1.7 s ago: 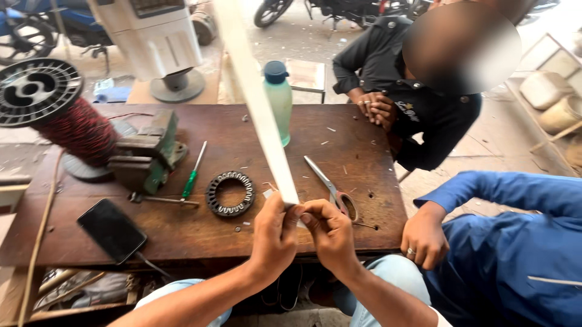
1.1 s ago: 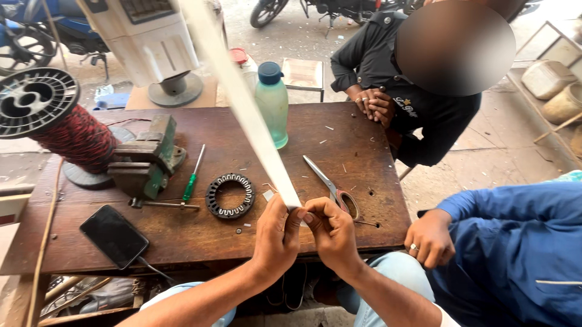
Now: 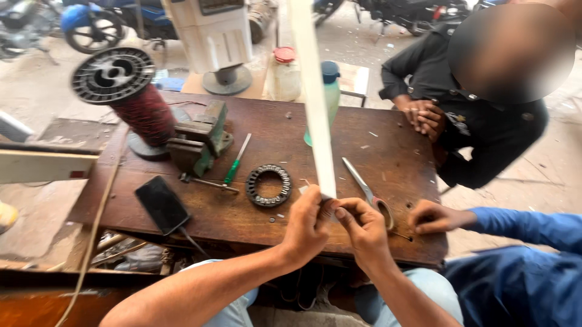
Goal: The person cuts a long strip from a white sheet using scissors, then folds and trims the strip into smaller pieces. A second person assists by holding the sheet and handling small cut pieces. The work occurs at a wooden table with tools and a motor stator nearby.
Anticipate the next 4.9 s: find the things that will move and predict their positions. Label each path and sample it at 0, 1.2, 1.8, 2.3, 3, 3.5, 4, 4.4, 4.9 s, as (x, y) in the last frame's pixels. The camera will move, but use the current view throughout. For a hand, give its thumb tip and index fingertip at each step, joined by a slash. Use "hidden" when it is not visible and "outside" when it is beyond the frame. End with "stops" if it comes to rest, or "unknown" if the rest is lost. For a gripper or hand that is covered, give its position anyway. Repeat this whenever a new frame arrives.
long white paper strip: (314, 100) (223, 63) (295, 109) (286, 87) (230, 76) (292, 109) (296, 113) (269, 82) (227, 74)
left hand: (333, 201)/(330, 203) (325, 201)/(322, 200) (326, 199)/(323, 195) (326, 198)/(322, 199) (315, 196)/(315, 195) (324, 198)/(323, 195) (331, 199)/(325, 196) (328, 196)/(325, 197) (315, 183)/(318, 170)
right hand: (338, 210)/(333, 206) (330, 207)/(331, 203) (328, 205)/(326, 202) (327, 207)/(322, 204) (320, 206)/(320, 203) (329, 209)/(323, 203) (332, 204)/(330, 200) (326, 205)/(323, 202) (306, 219)/(309, 213)

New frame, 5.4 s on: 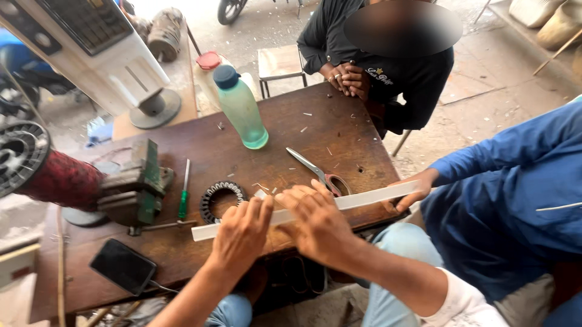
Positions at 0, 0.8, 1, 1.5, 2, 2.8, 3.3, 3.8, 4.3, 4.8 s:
long white paper strip: (309, 212) (318, 207) (318, 208) (322, 217) (304, 187) (276, 204) (294, 216) (289, 219) (287, 219) (320, 209)
left hand: (262, 221)/(268, 196) (265, 218)/(269, 213) (266, 220)/(271, 212) (269, 219)/(271, 214) (266, 219)/(266, 218) (237, 230)/(236, 227) (265, 230)/(264, 219) (271, 223)/(264, 220) (241, 212)/(232, 214) (190, 205)/(183, 202)
right hand: (283, 229)/(284, 201) (281, 220)/(277, 212) (280, 219)/(277, 211) (278, 216)/(279, 210) (295, 190)/(300, 185) (365, 160)/(369, 153) (284, 223)/(278, 212) (281, 220)/(280, 215) (297, 223)/(297, 217) (312, 212)/(314, 206)

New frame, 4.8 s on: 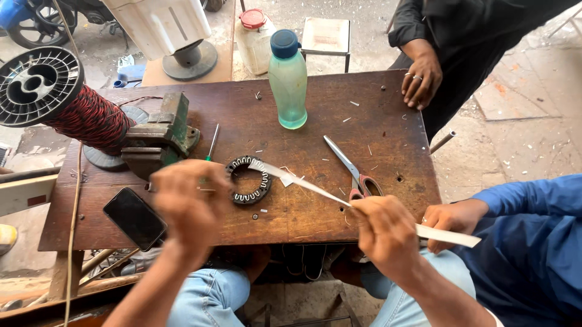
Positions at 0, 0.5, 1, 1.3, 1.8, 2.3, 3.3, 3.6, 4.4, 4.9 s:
long white paper strip: (362, 209) (352, 209) (345, 200) (333, 190) (334, 214) (336, 220) (320, 210) (301, 195) (309, 210) (306, 209)
left hand: (223, 172)/(216, 167) (303, 217)/(313, 198) (304, 216)/(315, 198) (292, 213)/(300, 203) (302, 222)/(301, 227) (308, 222)/(310, 216) (302, 214)/(306, 211) (277, 204)/(276, 201) (288, 212)/(288, 204) (305, 215)/(306, 204)
right hand: (352, 210)/(356, 204) (324, 213)/(323, 204) (330, 200)/(336, 199) (414, 166)/(417, 165) (333, 237)/(336, 206) (322, 219)/(322, 206) (324, 212)/(329, 206) (367, 189)/(374, 183) (317, 213)/(314, 201) (314, 211)/(310, 202)

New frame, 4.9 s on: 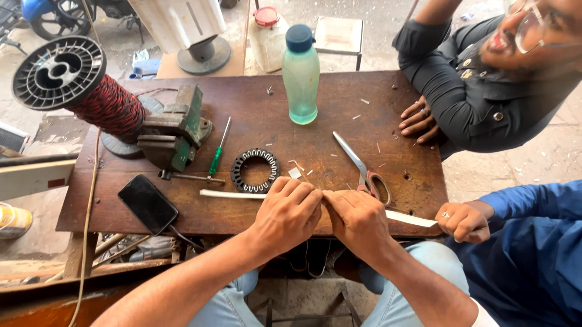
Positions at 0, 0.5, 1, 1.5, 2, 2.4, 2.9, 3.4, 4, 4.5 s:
long white paper strip: (320, 199) (338, 198) (380, 190) (345, 207) (353, 210) (353, 209) (332, 209) (336, 207) (308, 189) (324, 199)
left hand: (319, 205)/(320, 193) (288, 177)/(284, 177) (201, 146)/(196, 148) (304, 209)/(309, 203) (312, 216)/(314, 211) (311, 213)/(313, 210) (307, 216)/(311, 210) (308, 214)/(312, 208) (269, 201)/(280, 188) (298, 209)/(302, 198)
right hand: (328, 202)/(324, 192) (346, 206)/(346, 198) (386, 193)/(385, 187) (345, 212)/(340, 200) (329, 213)/(328, 203) (328, 212)/(326, 201) (325, 208)/(323, 200) (330, 203)/(337, 200) (446, 156)/(450, 154) (325, 208)/(316, 194)

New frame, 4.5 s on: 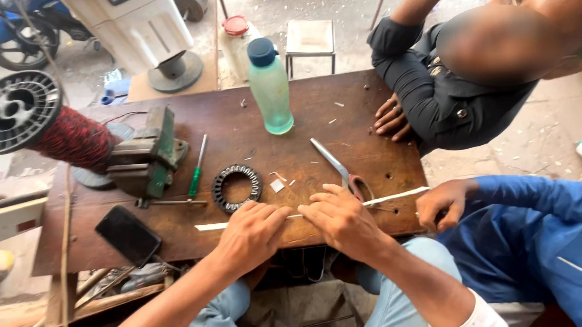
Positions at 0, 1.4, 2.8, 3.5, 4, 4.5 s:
long white paper strip: (311, 213) (425, 157) (308, 184) (316, 184) stops
scissors with reddish handles: (345, 174) (345, 174) (351, 176) (390, 172) (332, 189) (346, 185)
left hand: (286, 226)/(289, 214) (214, 195)/(212, 193) (262, 231)/(265, 222) (270, 234)/(272, 224) (270, 238)/(271, 229) (268, 240)/(271, 224)
right hand: (313, 222)/(302, 209) (410, 140)/(412, 139) (357, 196)/(361, 181) (394, 180)/(407, 160) (345, 204)/(348, 184) (297, 188)/(285, 178)

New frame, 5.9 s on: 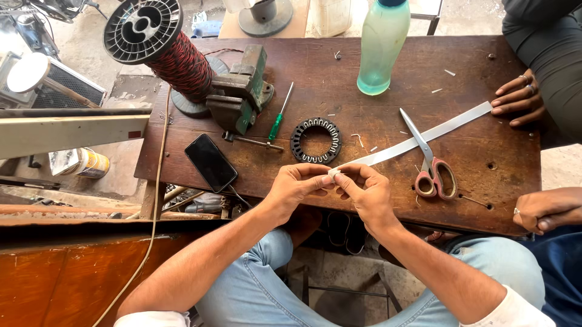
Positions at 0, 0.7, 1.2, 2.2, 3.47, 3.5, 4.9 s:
long white paper strip: (411, 144) (392, 149) (384, 141) (377, 144) (370, 127) (369, 129) (390, 141)
scissors with reddish handles: (428, 157) (428, 157) (428, 157) (419, 149) (329, 235) (329, 232) (327, 213)
small white paper square: (334, 173) (314, 170) (302, 162) (297, 162) (295, 162) (297, 164) (307, 175)
left hand: (328, 177)/(333, 172) (312, 172)/(315, 165) (298, 166)/(299, 159) (293, 164)/(295, 159) (290, 165)/(292, 158) (291, 165)/(293, 159) (303, 177)/(305, 171)
right hand: (338, 176)/(336, 171) (381, 156)/(388, 143) (427, 145)/(425, 137) (407, 172)/(418, 154) (329, 273)/(315, 240) (331, 270)/(315, 237) (319, 247)/(312, 208)

